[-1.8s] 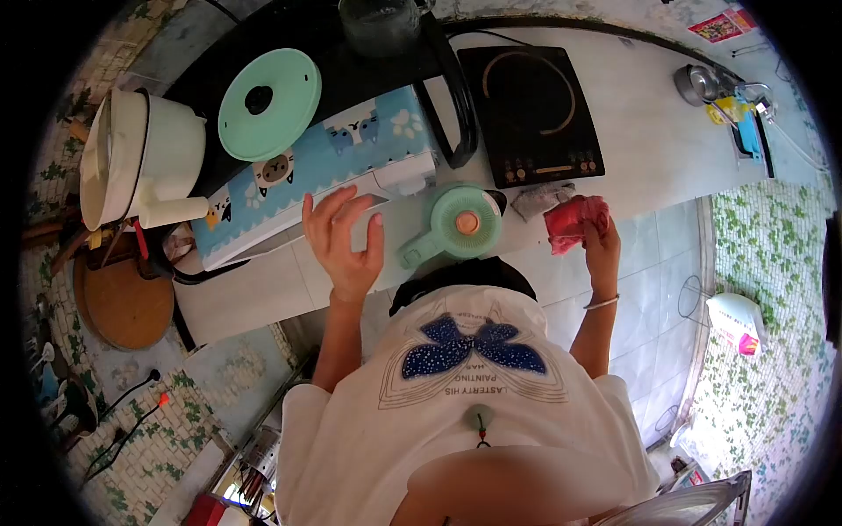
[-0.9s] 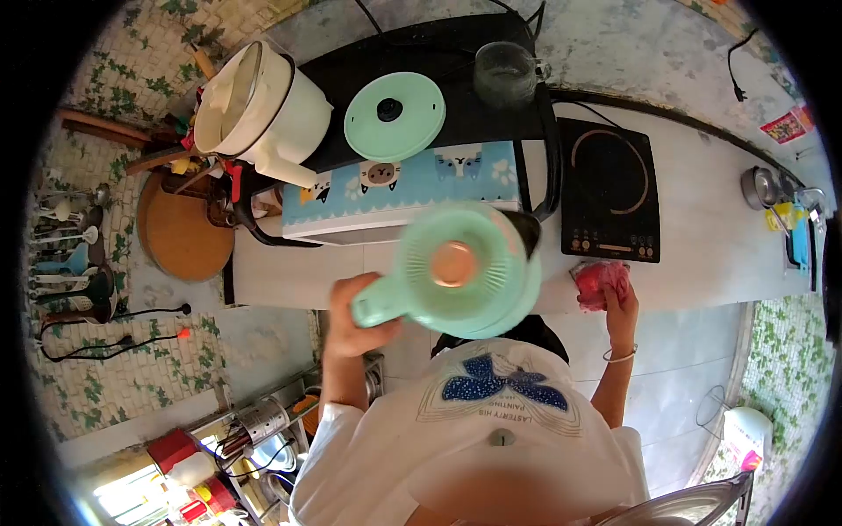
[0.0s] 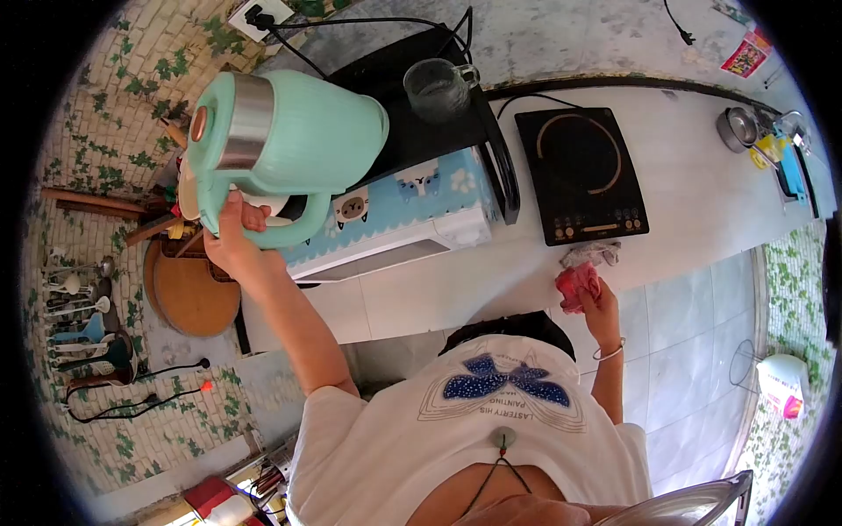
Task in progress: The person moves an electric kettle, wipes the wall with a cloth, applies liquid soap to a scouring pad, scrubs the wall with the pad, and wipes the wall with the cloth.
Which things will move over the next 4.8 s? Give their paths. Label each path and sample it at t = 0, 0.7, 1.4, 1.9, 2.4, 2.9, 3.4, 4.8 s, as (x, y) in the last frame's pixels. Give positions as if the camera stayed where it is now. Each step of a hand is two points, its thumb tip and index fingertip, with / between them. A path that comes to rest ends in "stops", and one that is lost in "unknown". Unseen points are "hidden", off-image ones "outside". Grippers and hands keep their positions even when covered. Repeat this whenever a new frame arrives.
mint green electric kettle: (292, 138) (301, 116) (321, 102) (316, 89) (306, 92) (313, 88) stops
pink cloth: (576, 287) (572, 277) (560, 282) (562, 291) (502, 282) (523, 287) (537, 264) (168, 28)
left hand: (233, 192)/(234, 198) (235, 141)/(232, 145) (241, 116)/(250, 124) (247, 100)/(242, 110) (245, 109)/(212, 119) unknown
right hand: (583, 291)/(581, 281) (578, 283)/(578, 272) (555, 298)/(555, 286) (562, 289)/(562, 285) (506, 284)/(503, 271) (519, 277)/(521, 267) (561, 233)/(545, 237) (187, 14)/(162, 35)

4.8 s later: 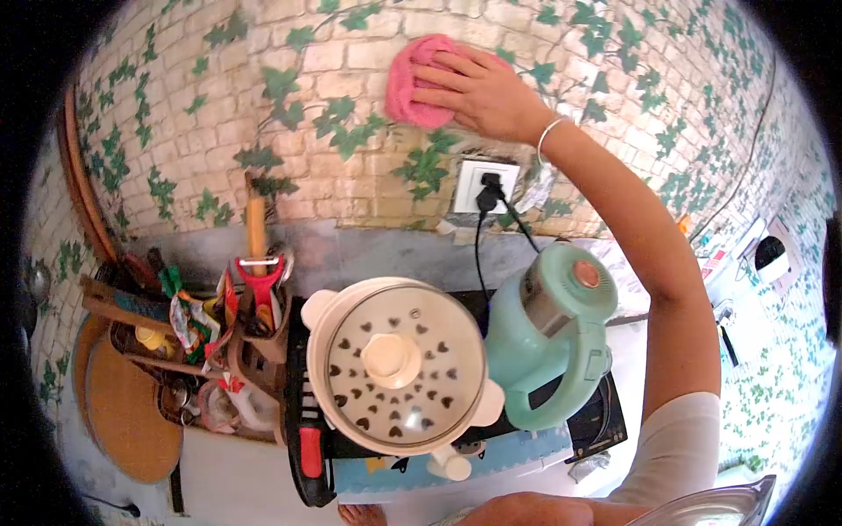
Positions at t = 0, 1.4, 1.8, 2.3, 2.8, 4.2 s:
pink cloth: (424, 82) (708, 199) (688, 208) (680, 255) (646, 284) (678, 422)
left hand: (372, 500)/(353, 491) (483, 500)/(466, 498) (488, 507)/(470, 506) outside outside outside
right hand: (454, 98)/(413, 79) (720, 173)/(724, 151) (708, 175)/(721, 159) (686, 218)/(698, 196) (656, 252)/(662, 232) (685, 407)/(680, 405)

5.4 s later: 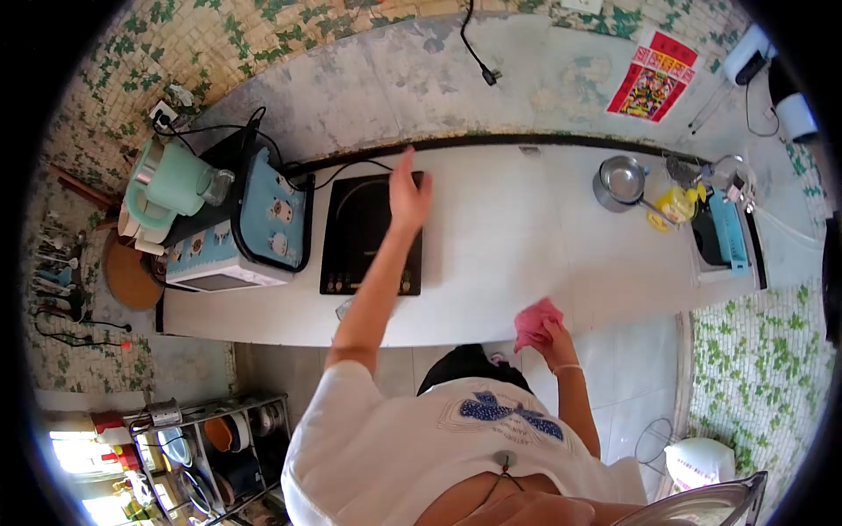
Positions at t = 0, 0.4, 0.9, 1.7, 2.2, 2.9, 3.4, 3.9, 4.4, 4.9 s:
pink cloth: (535, 323) (541, 310) (526, 287) (532, 300) (522, 302) (518, 295) stops
silver mesh scouring pad: (345, 309) (345, 309) (345, 309) (345, 309) (345, 309) (386, 328) (385, 250) (381, 219) (382, 234) (396, 240)
black induction cooktop: (366, 233) (366, 233) (366, 233) (381, 236) (377, 263) stops
left hand: (427, 174)/(410, 151) (406, 55)/(370, 59) (415, 89)/(379, 93) (376, 181)/(371, 174) (310, 244)/(299, 241) (375, 319)/(365, 312) (368, 231)/(368, 228) (374, 195)/(370, 189) (377, 212)/(373, 204) (380, 233)/(377, 233)
right hand: (546, 320)/(540, 314) (552, 306)/(546, 300) (538, 280)/(533, 275) (534, 307)/(539, 302) (522, 309)/(525, 306) (399, 296)/(399, 296) (348, 331)/(350, 336) (553, 358)/(544, 359) (549, 348)/(540, 346) (600, 368)/(594, 367)

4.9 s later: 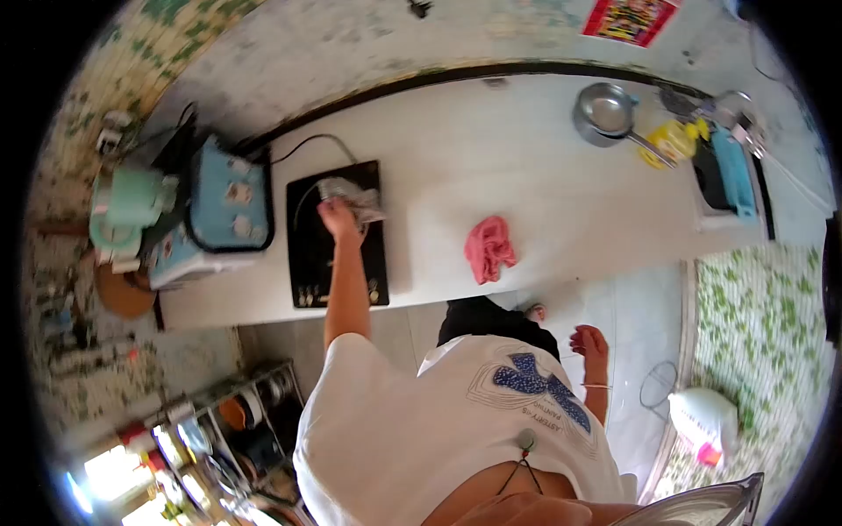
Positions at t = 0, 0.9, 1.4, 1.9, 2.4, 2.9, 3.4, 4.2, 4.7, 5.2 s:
silver mesh scouring pad: (354, 200) (328, 177) (308, 219) (393, 232) (566, 274) (702, 340) (731, 198) (737, 157) (724, 166) (544, 35)
left hand: (334, 197)/(332, 197) (376, 177)/(381, 163) (366, 233)/(356, 214) (414, 242)/(418, 228) (541, 257)/(552, 238) (677, 347)/(687, 337) (709, 120)/(709, 120) (695, 110)/(687, 110) (669, 158)/(654, 133) (442, 171)/(422, 160)
right hand: (584, 329)/(577, 327) (496, 293)/(491, 294) (474, 278)/(471, 279) (478, 285)/(473, 286) (587, 285)/(559, 262) (684, 339)/(681, 324) (707, 203)/(700, 196) (707, 161)/(697, 152) (666, 174)/(656, 169) (547, 42)/(541, 41)

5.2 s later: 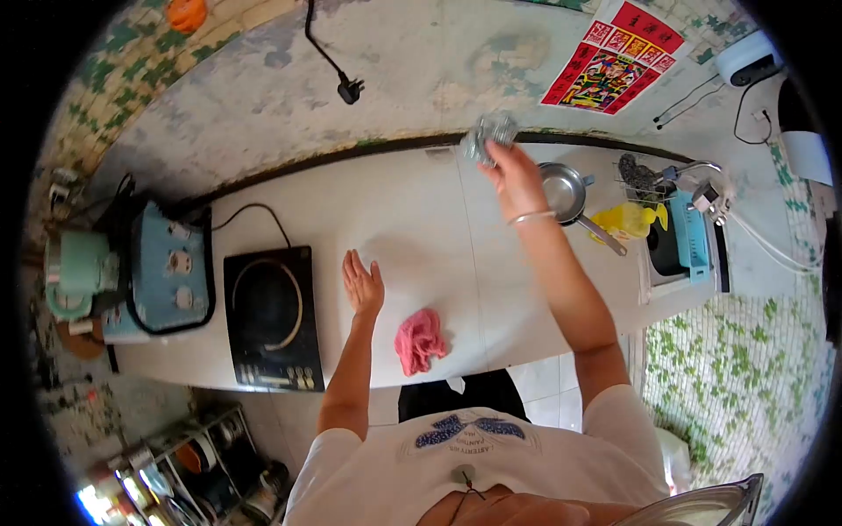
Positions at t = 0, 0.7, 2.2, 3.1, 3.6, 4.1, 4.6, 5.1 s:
silver mesh scouring pad: (489, 137) (488, 59) (460, 126) (652, 242) (654, 237) (651, 248) (560, 267) (365, 138)
left hand: (374, 263)/(354, 249) (362, 247)/(343, 232) (362, 249)/(342, 234) (654, 228)/(675, 218) (649, 225)/(670, 218) (641, 236)/(660, 221) (556, 280)/(552, 256) (369, 132)/(348, 130)
right hand: (493, 141)/(487, 137) (484, 75)/(486, 56) (454, 131)/(457, 122) (659, 248)/(651, 239) (656, 243)/(650, 234) (657, 257)/(650, 244) (564, 272)/(554, 260) (510, 249)/(517, 231)

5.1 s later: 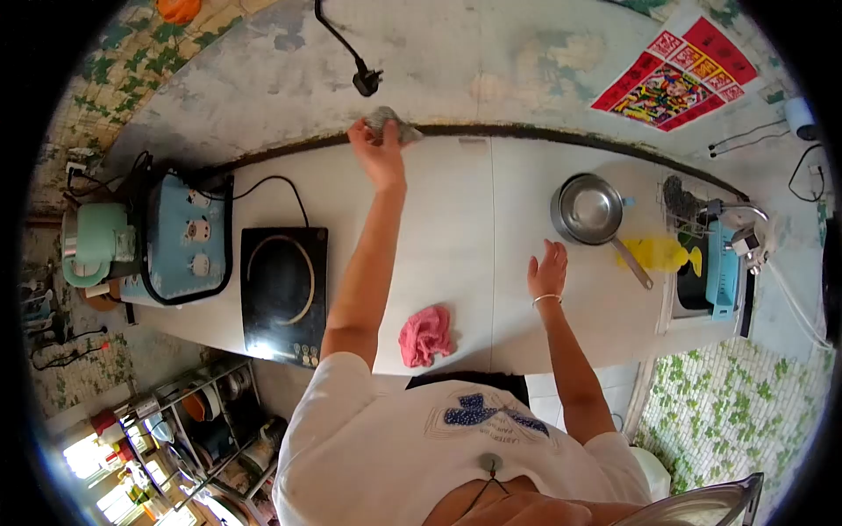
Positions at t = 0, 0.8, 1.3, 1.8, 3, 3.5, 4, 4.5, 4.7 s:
silver mesh scouring pad: (388, 128) (367, 71) (457, 82) (448, 56) (266, 114) (235, 107) (176, 98) (183, 108) (226, 37)
left hand: (393, 123)/(371, 118) (389, 89)/(381, 66) (464, 108)/(474, 86) (463, 80)/(472, 61) (267, 103)/(255, 114) (237, 80)/(226, 103) (202, 72)/(178, 90) (202, 89)/(187, 98) (259, 44)/(231, 28)

